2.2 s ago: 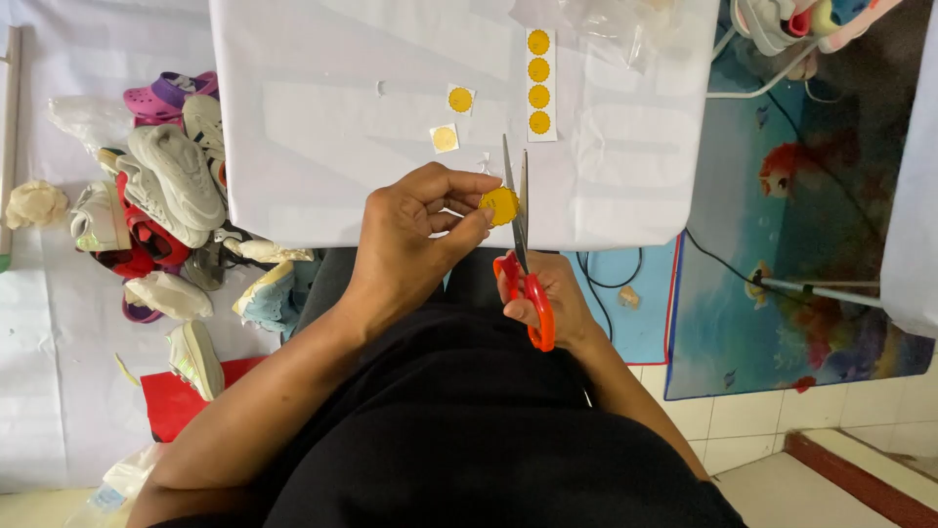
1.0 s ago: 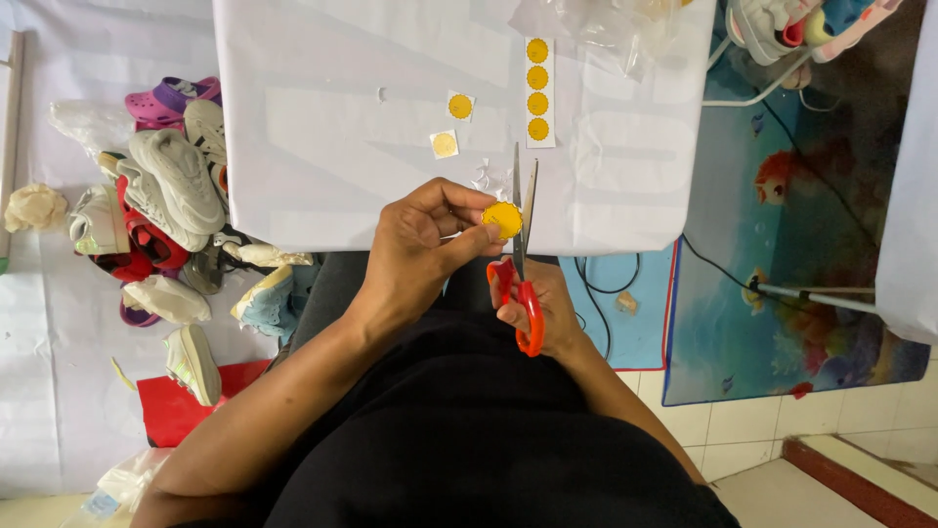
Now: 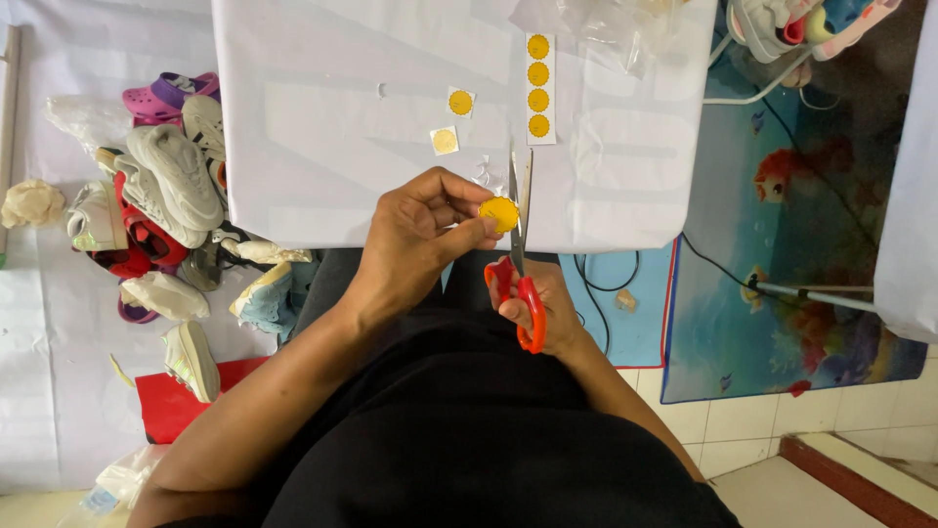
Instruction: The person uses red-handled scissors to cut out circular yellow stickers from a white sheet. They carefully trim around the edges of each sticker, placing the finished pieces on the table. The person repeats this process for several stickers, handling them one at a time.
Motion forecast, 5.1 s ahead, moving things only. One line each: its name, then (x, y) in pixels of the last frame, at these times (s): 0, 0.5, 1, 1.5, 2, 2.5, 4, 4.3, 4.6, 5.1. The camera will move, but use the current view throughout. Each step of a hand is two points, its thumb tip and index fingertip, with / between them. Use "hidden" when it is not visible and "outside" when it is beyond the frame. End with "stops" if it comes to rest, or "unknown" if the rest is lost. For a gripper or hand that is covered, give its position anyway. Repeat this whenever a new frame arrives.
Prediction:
right hand: (495, 310)/(496, 314) (504, 323)/(503, 322) (506, 329)/(504, 320) (493, 320)/(511, 319) (497, 320)/(511, 322) (494, 308)/(511, 314) (497, 319)/(493, 310) stops

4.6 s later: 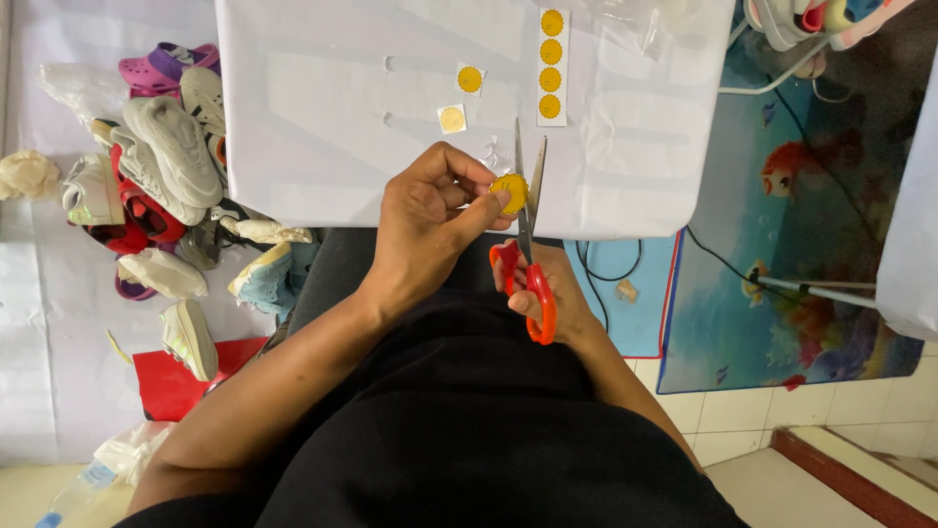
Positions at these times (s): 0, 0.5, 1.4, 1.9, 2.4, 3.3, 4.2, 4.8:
right hand: (502, 304)/(495, 293) (503, 302)/(495, 292) (497, 286)/(499, 285) (496, 287)/(499, 284) (492, 280)/(497, 285) (507, 284)/(499, 280) (498, 301)/(497, 286) (500, 303)/(500, 286)

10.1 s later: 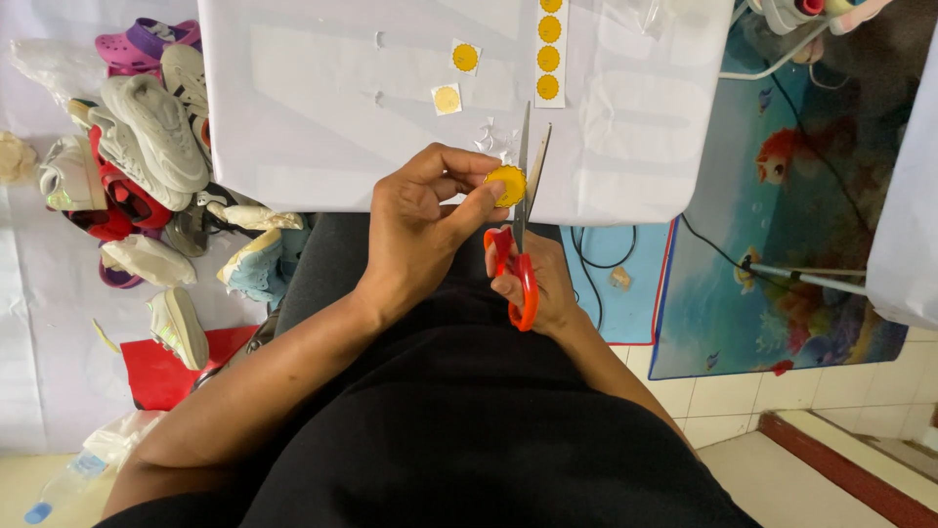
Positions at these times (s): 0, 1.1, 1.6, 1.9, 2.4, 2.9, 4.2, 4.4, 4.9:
round yellow sticker: (506, 185) (494, 175) (501, 175) (501, 177) (502, 179) (503, 180) (502, 182) (495, 180) (479, 177)
left hand: (501, 187)/(500, 165) (487, 176)/(485, 153) (492, 177)/(486, 159) (493, 179)/(487, 161) (493, 180)/(486, 165) (495, 184)/(485, 168) (497, 191)/(483, 174) (494, 184)/(494, 148) (480, 183)/(464, 163)
right hand: (488, 282)/(487, 274) (489, 290)/(486, 278) (488, 293)/(483, 277) (489, 292)/(483, 278) (487, 288)/(482, 278) (486, 280)/(481, 274) (487, 260)/(493, 276) (497, 269)/(490, 273) (485, 283)/(482, 276)

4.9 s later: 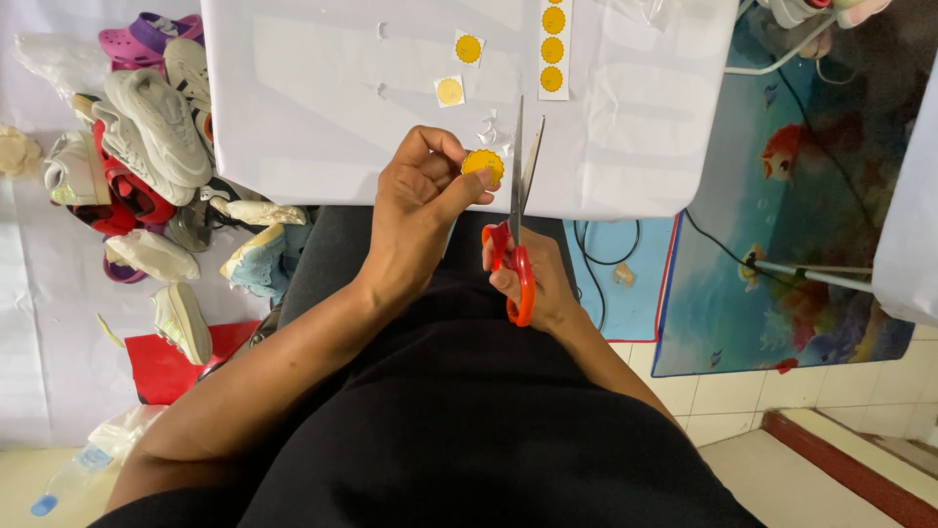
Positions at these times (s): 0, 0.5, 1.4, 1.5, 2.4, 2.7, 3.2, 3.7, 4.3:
round yellow sticker: (482, 169) (485, 167) (499, 177) stops
left hand: (483, 174)/(467, 155) (482, 162)/(474, 151) (497, 173)/(478, 175) (498, 174)/(479, 175) (497, 173)/(477, 174) (497, 176)/(478, 180) (501, 179)/(482, 181) (502, 181)/(480, 184) (497, 167)/(489, 156)

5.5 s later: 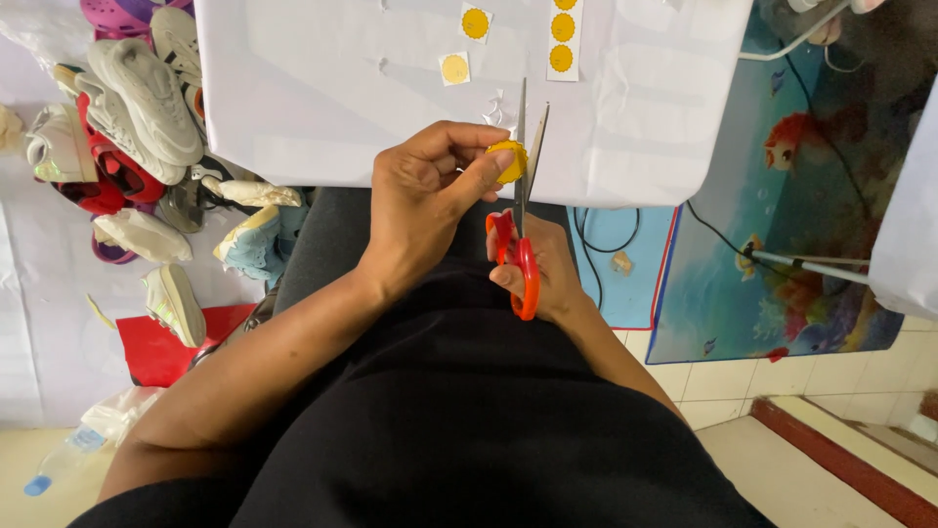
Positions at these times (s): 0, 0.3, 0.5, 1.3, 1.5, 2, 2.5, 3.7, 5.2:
red-handled scissors: (520, 220) (521, 219) (521, 219) (524, 218) (539, 204) (565, 151) (558, 146) (548, 201) (559, 174)
round yellow sticker: (507, 161) (507, 162) (506, 162) (513, 166) (511, 163) (467, 123) (476, 105) (485, 42) (555, 94)
left hand: (509, 156)/(506, 136) (507, 159)/(504, 138) (509, 158)/(504, 140) (517, 168)/(508, 143) (515, 161)/(505, 139) (462, 130)/(460, 103) (467, 113)/(466, 85) (480, 55)/(470, 20) (551, 111)/(523, 131)
right hand: (486, 277)/(488, 260) (486, 271)/(490, 261) (485, 263)/(490, 262) (489, 268)/(489, 255) (507, 249)/(498, 248) (538, 190)/(566, 203) (560, 191)/(600, 170) (533, 257)/(564, 253) (538, 275)/(506, 220)

